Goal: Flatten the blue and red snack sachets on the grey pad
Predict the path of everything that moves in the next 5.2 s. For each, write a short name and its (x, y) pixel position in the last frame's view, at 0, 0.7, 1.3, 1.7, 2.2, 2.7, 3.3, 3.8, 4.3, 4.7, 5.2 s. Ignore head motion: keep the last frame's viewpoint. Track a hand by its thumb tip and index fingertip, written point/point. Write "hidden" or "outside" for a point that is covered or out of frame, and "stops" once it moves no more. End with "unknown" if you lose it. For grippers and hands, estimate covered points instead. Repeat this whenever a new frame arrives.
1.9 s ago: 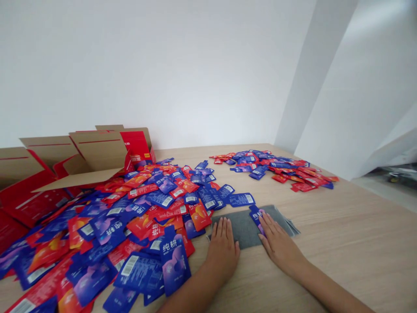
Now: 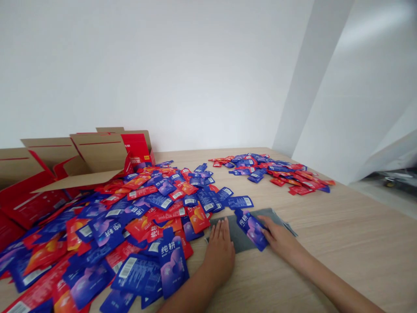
blue snack sachet: (252, 230) (243, 227) (254, 228) (249, 229) (246, 215) hidden hidden hidden hidden hidden hidden
blue snack sachet: hidden hidden hidden hidden hidden hidden hidden (263, 182) (257, 206) (249, 238) (257, 229)
right hand: (262, 227)/(254, 218) (245, 243)/(238, 226) (255, 240)/(250, 220) (245, 245)/(242, 221) (249, 209)/(242, 200) (216, 172)/(216, 168) (250, 181)/(251, 178) (261, 184)/(265, 184) unknown

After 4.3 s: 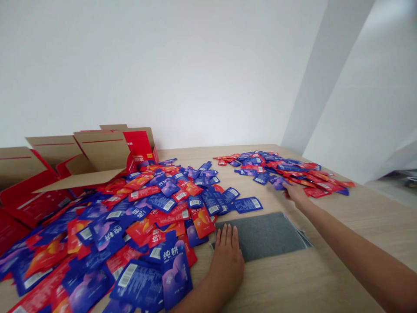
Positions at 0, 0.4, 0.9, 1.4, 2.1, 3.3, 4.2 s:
blue snack sachet: (266, 209) (257, 246) (266, 235) (257, 235) (251, 253) (251, 243) (259, 231)

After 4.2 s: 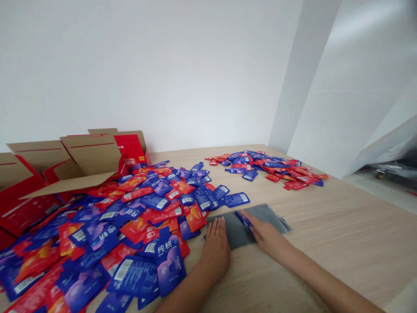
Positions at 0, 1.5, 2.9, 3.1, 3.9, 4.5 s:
blue snack sachet: (245, 221) (218, 194) hidden hidden hidden hidden
blue snack sachet: (250, 175) (250, 175) (267, 193) (247, 219) (237, 225) (251, 225)
right hand: (252, 228)/(239, 211) (215, 190)/(213, 187) (268, 191)/(269, 190) (254, 215)/(253, 215) (237, 234)/(232, 217) (252, 225)/(244, 210)

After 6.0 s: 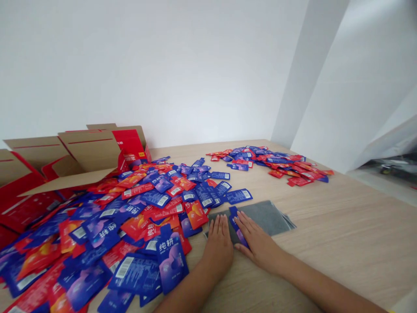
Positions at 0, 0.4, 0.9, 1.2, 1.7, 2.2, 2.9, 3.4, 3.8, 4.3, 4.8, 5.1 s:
blue snack sachet: (238, 228) (245, 221) (236, 225) (232, 217) (248, 222) (200, 171) hidden hidden hidden hidden hidden hidden
blue snack sachet: (238, 166) (238, 166) (238, 166) (238, 166) (238, 166) (238, 166) (241, 175) (244, 220) (246, 217) (238, 223) (253, 211) (253, 213)
right hand: (236, 242)/(233, 219) (254, 227)/(238, 215) (240, 238)/(232, 221) (233, 232)/(229, 214) (250, 220)/(239, 210) (208, 171)/(205, 168) (249, 178)/(246, 177) (250, 212)/(244, 197) (251, 227)/(243, 214) (243, 238)/(236, 221) (260, 214)/(250, 198) (254, 218)/(251, 203)

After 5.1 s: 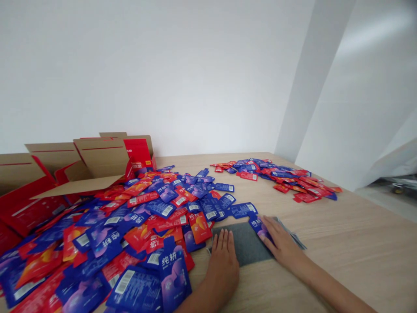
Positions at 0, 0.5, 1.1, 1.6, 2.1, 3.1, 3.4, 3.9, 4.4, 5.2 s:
blue snack sachet: (260, 229) (245, 235) (267, 231) (247, 229) (246, 236) (248, 235) (250, 229) hidden hidden hidden
red snack sachet: (248, 176) (248, 176) (248, 176) (248, 176) (248, 176) (248, 176) (248, 176) (248, 176) (249, 177) (243, 234)
left hand: (229, 257)/(232, 234) (230, 256)/(232, 235) (230, 257)/(232, 234) (229, 256)/(232, 235) (229, 256)/(231, 234) (230, 257)/(232, 234) (235, 257)/(233, 235) (234, 256)/(233, 237) (232, 257)/(236, 244) (233, 255)/(230, 233)
right hand: (262, 235)/(258, 218) (249, 252)/(241, 232) (268, 227)/(258, 214) (249, 246)/(242, 228) (258, 254)/(242, 237) (250, 250)/(243, 230) (251, 222)/(246, 216) (213, 179)/(212, 173) (245, 180)/(247, 178) (244, 229)/(237, 212)

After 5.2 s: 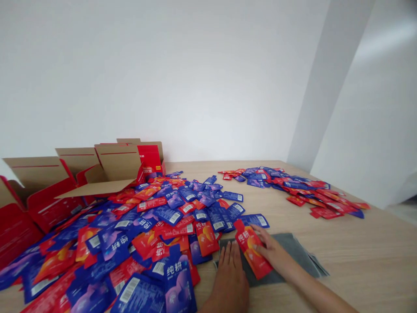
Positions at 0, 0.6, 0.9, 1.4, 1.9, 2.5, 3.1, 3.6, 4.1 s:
red snack sachet: (253, 250) (257, 249) (247, 250) (267, 256) (250, 257) (255, 257) (259, 255) (259, 262) (252, 261)
left hand: (241, 272)/(239, 247) (234, 269)/(238, 245) (231, 270)/(238, 247) (236, 273)/(237, 247) (231, 270)/(238, 247) (233, 270)/(238, 246) (233, 270)/(239, 246) (239, 267)/(241, 246) (232, 265)/(238, 246)
right hand: (255, 243)/(247, 224) (258, 261)/(249, 246) (249, 266)/(241, 250) (270, 252)/(253, 234) (251, 272)/(238, 252) (253, 280)/(238, 256) (257, 277)/(244, 255) (253, 277)/(240, 258) (251, 273)/(235, 254)

